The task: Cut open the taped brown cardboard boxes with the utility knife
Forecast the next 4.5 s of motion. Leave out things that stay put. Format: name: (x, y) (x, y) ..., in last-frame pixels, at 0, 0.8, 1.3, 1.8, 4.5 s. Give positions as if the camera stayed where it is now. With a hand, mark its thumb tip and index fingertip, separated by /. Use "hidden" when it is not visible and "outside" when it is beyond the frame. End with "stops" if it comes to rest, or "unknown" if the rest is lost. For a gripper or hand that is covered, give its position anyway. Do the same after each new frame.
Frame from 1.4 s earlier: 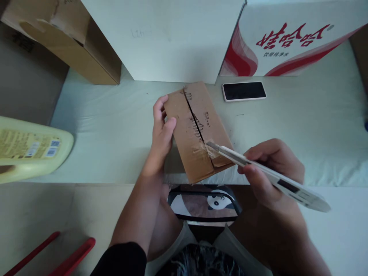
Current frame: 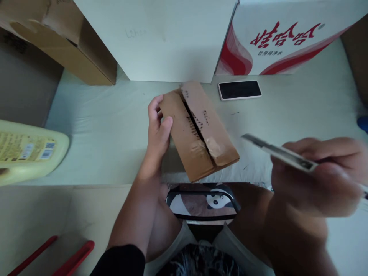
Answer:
small brown cardboard box: (199, 130) (188, 118) (206, 114) (204, 112) (209, 153)
white utility knife: (299, 161) (262, 143) stops
left hand: (171, 118)/(162, 99) (152, 111)/(157, 117) (146, 112)/(167, 115) (148, 110)/(156, 126) (182, 130)/(177, 128)
right hand: (301, 156)/(299, 165) (222, 146)/(214, 136) (223, 146)/(227, 131) (226, 140)/(233, 127) (249, 136)/(254, 119)

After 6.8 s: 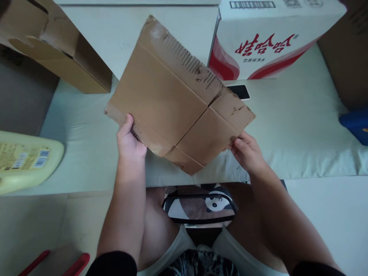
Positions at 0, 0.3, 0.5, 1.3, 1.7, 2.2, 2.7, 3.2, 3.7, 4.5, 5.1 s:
small brown cardboard box: (177, 100) (182, 110) (186, 120) outside hidden hidden hidden hidden hidden hidden hidden
long brown cardboard box: (68, 54) (68, 54) (68, 54) (68, 54) (68, 54) (68, 54) (76, 56) (95, 78) (178, 131) (191, 137) (193, 137)
left hand: (130, 113)/(130, 109) (135, 113)/(136, 110) (135, 114)/(140, 112) (162, 120)/(167, 125) (151, 118)/(156, 123) (105, 122)/(114, 132) (75, 131)/(72, 141) (64, 138)/(68, 147) (66, 123)/(95, 115) (143, 117)/(139, 109) (148, 119)/(156, 115)
right hand: (231, 138)/(227, 139) (218, 145)/(226, 156) (212, 151)/(219, 153) (351, 102)/(356, 115) (267, 132)/(266, 129) (200, 124)/(203, 120) (82, 87)/(70, 76) (117, 104)/(120, 109) unknown

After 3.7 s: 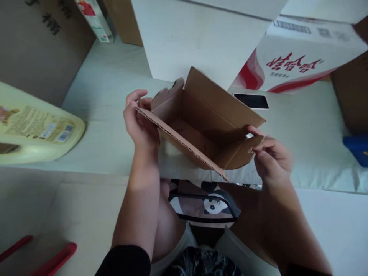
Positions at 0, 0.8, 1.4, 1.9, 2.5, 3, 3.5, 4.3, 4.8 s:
white utility knife: (255, 141) (255, 141) (255, 141) (255, 141) (255, 141) (255, 141) (255, 141) (270, 126) (267, 128)
long brown cardboard box: (200, 126) (216, 133) (217, 134) (211, 114) (227, 115) (209, 142) (206, 143) (211, 143) (236, 144)
left hand: (122, 96)/(143, 94) (191, 104)/(184, 97) (191, 108)/(195, 106) (159, 102)/(171, 105) (206, 129)/(199, 149) (187, 113)/(178, 97) (185, 118)/(182, 105) (192, 120)/(190, 107) (214, 126)/(208, 112)

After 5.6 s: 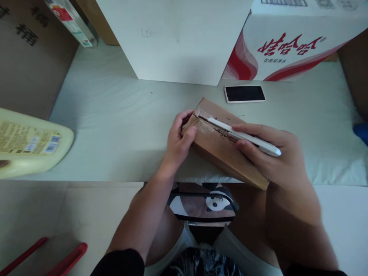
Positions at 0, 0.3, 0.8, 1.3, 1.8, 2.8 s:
white utility knife: (241, 136) (239, 138) (237, 140) (234, 144) (237, 146) (234, 151)
right hand: (233, 140)/(227, 133) (234, 142)/(227, 134) (233, 144)/(225, 137) (231, 147)/(225, 140) (236, 149)/(228, 143) (232, 157)/(225, 149)

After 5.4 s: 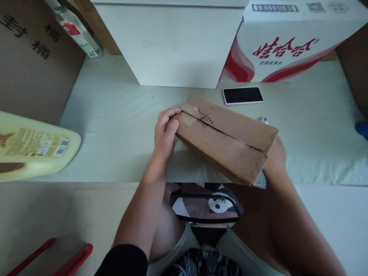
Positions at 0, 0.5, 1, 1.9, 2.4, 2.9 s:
white utility knife: (263, 121) (254, 122) hidden hidden hidden hidden
long brown cardboard box: (225, 140) (229, 146) (209, 127) (230, 108) (225, 122) (217, 121)
left hand: (177, 121)/(180, 112) (183, 128)/(186, 117) (162, 116)/(169, 110) (169, 110)/(172, 115) (197, 144)/(185, 107) (200, 137)/(172, 104)
right hand: (249, 141)/(253, 138) (273, 147)/(259, 132) (258, 140)/(246, 129) (246, 141)/(267, 127) unknown

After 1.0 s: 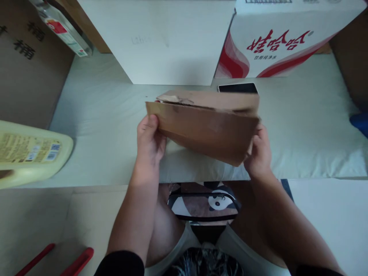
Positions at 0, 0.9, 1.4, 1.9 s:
long brown cardboard box: (204, 125) (225, 105) (221, 119) (212, 119)
left hand: (154, 115)/(163, 109) (162, 109)/(167, 114) (193, 143)/(179, 106) (196, 136)/(166, 102)
right hand: (254, 136)/(243, 126) (243, 138)/(263, 123) unknown

